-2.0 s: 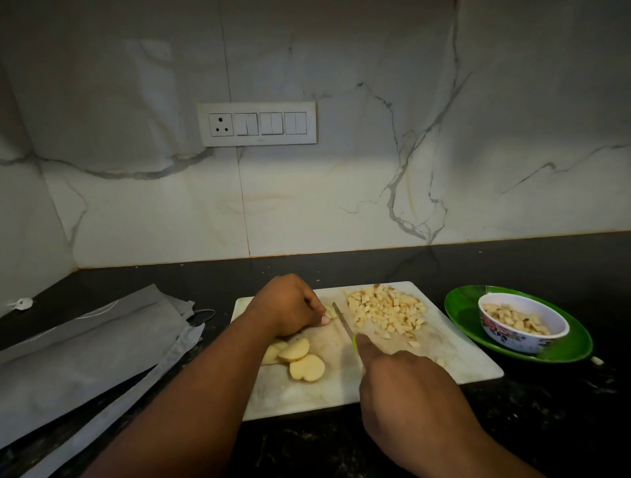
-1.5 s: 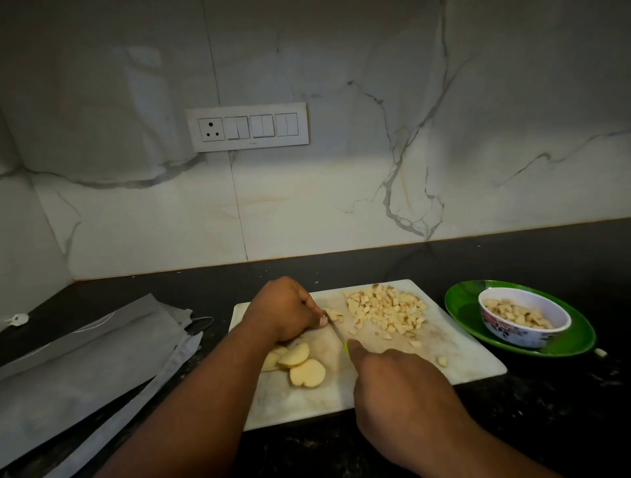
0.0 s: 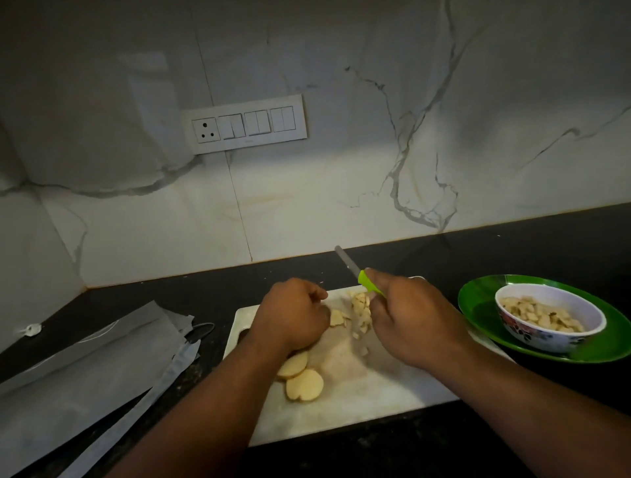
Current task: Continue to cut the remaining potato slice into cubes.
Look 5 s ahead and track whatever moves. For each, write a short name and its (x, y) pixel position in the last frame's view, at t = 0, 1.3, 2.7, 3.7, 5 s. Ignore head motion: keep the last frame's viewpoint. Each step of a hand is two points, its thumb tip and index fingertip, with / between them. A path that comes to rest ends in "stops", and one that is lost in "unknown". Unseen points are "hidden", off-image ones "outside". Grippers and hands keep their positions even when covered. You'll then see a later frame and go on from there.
green-handled knife: (361, 276) (363, 297) (353, 322) (349, 321) (353, 357)
left hand: (328, 306)/(326, 291) (341, 316)/(349, 309) (336, 316)/(335, 311) (338, 315)/(332, 315) (328, 316)/(331, 310)
right hand: (370, 283)/(359, 254) (376, 305)/(364, 310) (361, 331)/(350, 313) (366, 347)/(348, 297) (365, 374)/(349, 322)

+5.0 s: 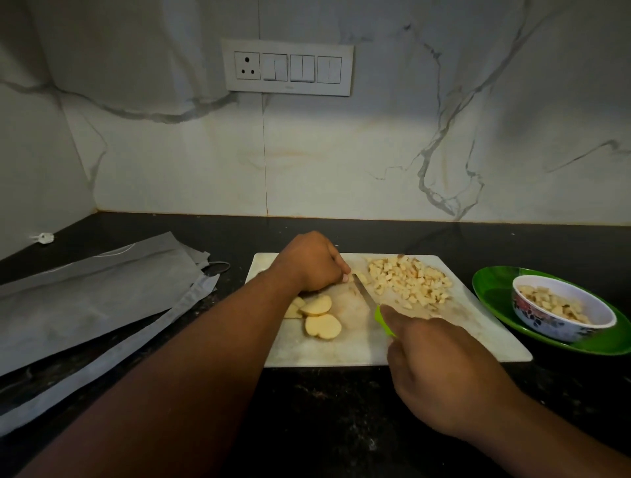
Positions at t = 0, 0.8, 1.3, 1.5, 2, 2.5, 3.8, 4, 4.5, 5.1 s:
green-handled knife: (376, 310) (370, 305) (374, 277) (354, 284) (379, 289) (373, 294) (378, 287) (380, 289) (381, 286) (373, 292)
round potato slice: (326, 326) (326, 326) (326, 326) (326, 326) (326, 326) (326, 317) (345, 268) (350, 286) stops
left hand: (344, 275)/(347, 270) (346, 279)/(341, 273) (337, 260)/(338, 267) (322, 244)/(333, 249) (325, 311)/(342, 286) (318, 342)/(335, 320) (355, 269)/(352, 260) (357, 295)/(356, 276) (347, 279)/(343, 279) (349, 281)/(347, 276)
right hand: (386, 327)/(375, 279) (382, 319)/(371, 276) (383, 288)/(376, 258) (364, 302)/(356, 262) (387, 315)/(381, 271) (381, 309)/(371, 274) (387, 315)/(383, 259) (384, 317)/(381, 261) (385, 298)/(381, 258) (379, 317)/(373, 268)

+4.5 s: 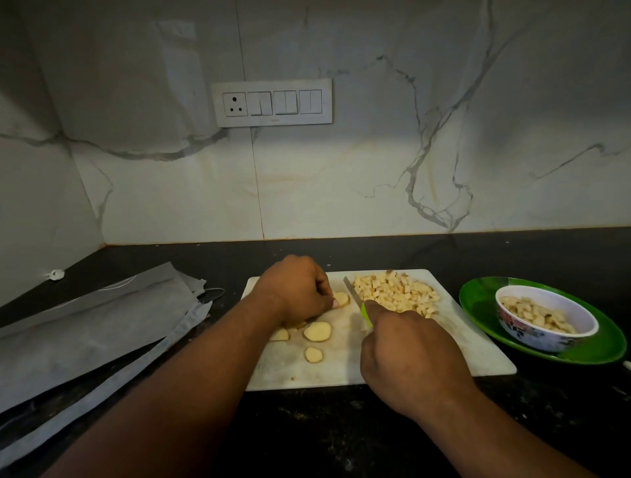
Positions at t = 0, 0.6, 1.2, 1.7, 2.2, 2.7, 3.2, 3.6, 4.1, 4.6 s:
green-handled knife: (361, 306) (355, 311) (350, 310) (356, 319) (353, 337) (345, 338) (338, 325) (336, 305) (335, 309) (344, 325)
right hand: (364, 317)/(360, 278) (361, 336)/(355, 287) (358, 336)/(351, 282) (365, 350)/(357, 289) (359, 364)/(353, 302) (351, 365)/(344, 304) (347, 356)/(340, 297) (348, 326)/(342, 278) (345, 343)/(339, 289) (353, 366)/(345, 323)

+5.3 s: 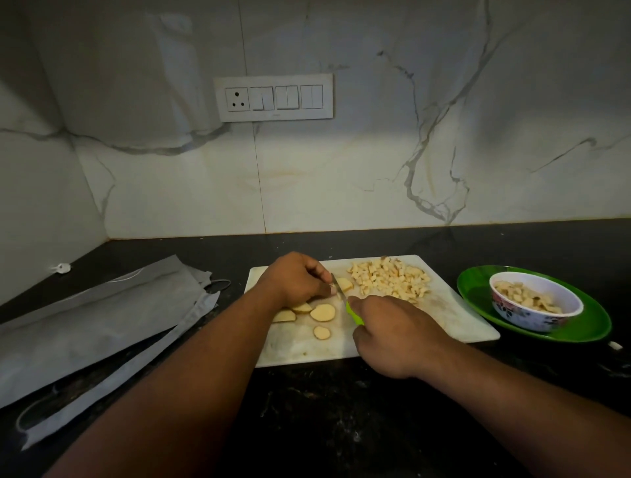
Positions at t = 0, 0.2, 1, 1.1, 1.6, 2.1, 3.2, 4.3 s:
green-handled knife: (347, 304) (350, 301) (369, 254) (371, 252) (369, 259) (364, 269) (351, 291) (369, 306)
left hand: (335, 292)/(331, 285) (335, 294)/(331, 285) (347, 290)/(350, 275) (346, 288)/(350, 275) (343, 287)/(351, 287) (333, 291)/(332, 276) (332, 286)/(329, 290) (331, 290)/(327, 289)
right hand: (356, 322)/(349, 300) (358, 314)/(347, 278) (379, 265)/(370, 242) (382, 262)/(373, 238) (381, 265)/(369, 247) (377, 275)/(362, 259) (365, 310)/(346, 278) (381, 314)/(360, 273)

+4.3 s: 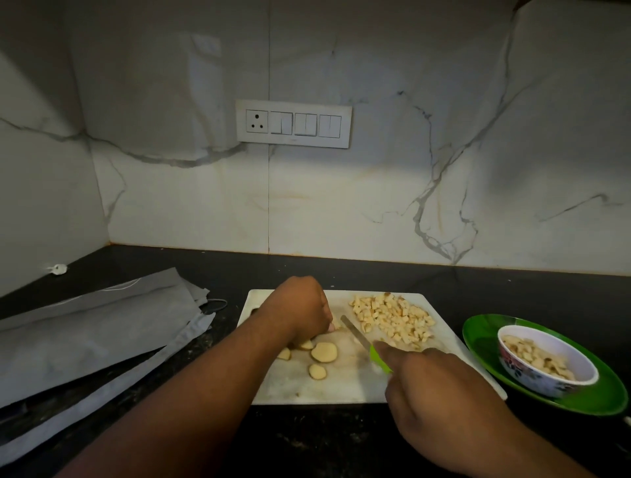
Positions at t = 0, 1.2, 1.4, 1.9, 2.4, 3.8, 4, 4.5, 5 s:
green-handled knife: (371, 350) (348, 342) (359, 347) (346, 344) (365, 343) (373, 341) (377, 335) (382, 335) (370, 334)
half-moon potato slice: (306, 344) (306, 344) (306, 344) (306, 344) (306, 344) (304, 332) (310, 316) (334, 316) (338, 318)
left hand: (331, 324)/(327, 322) (323, 322)/(319, 315) (320, 319)/(320, 317) (309, 302)/(315, 307) (333, 306)/(334, 308) (305, 340)/(310, 330) (323, 306)/(314, 316) (337, 303)/(343, 298) (336, 323)/(336, 310)
right hand: (383, 362)/(364, 312) (356, 354)/(342, 315) (372, 355)/(354, 313) (355, 360)/(346, 311) (373, 361)/(365, 316) (392, 353)/(376, 332) (392, 347)/(375, 321) (393, 352)/(382, 313) (378, 345)/(367, 307)

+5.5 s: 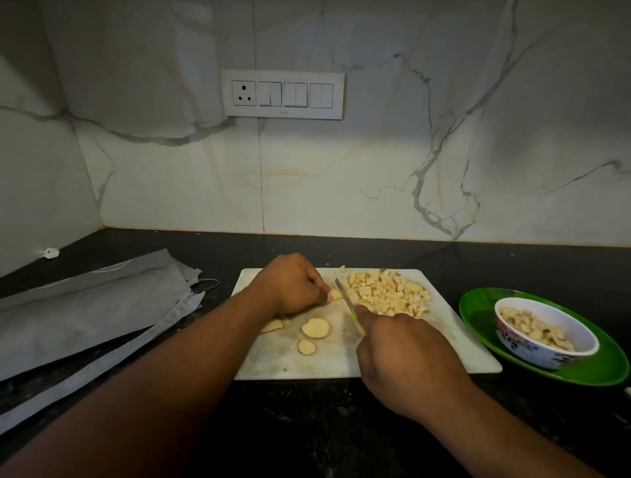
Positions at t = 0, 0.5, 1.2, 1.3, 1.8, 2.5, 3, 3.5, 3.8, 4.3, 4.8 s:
green-handled knife: (354, 312) (359, 326) (357, 336) (362, 330) (339, 320) (336, 329) (328, 305) (327, 304) (334, 331) (324, 300) (345, 311)
left hand: (329, 295)/(326, 294) (332, 294)/(326, 293) (334, 294)/(327, 295) (331, 295)/(328, 291) (324, 293)/(320, 296) (326, 298)/(320, 293) (321, 299)/(319, 294) (321, 299)/(320, 292) (322, 299)/(320, 292) (316, 295)/(316, 292) (315, 293)/(317, 293)
right hand: (360, 325)/(350, 283) (370, 344)/(357, 293) (366, 354)/(353, 301) (372, 345)/(359, 296) (351, 348)/(339, 296) (342, 351)/(334, 297) (335, 326)/(325, 286) (335, 329)/(327, 281) (342, 351)/(332, 296) (332, 316)/(323, 286) (357, 315)/(344, 288)

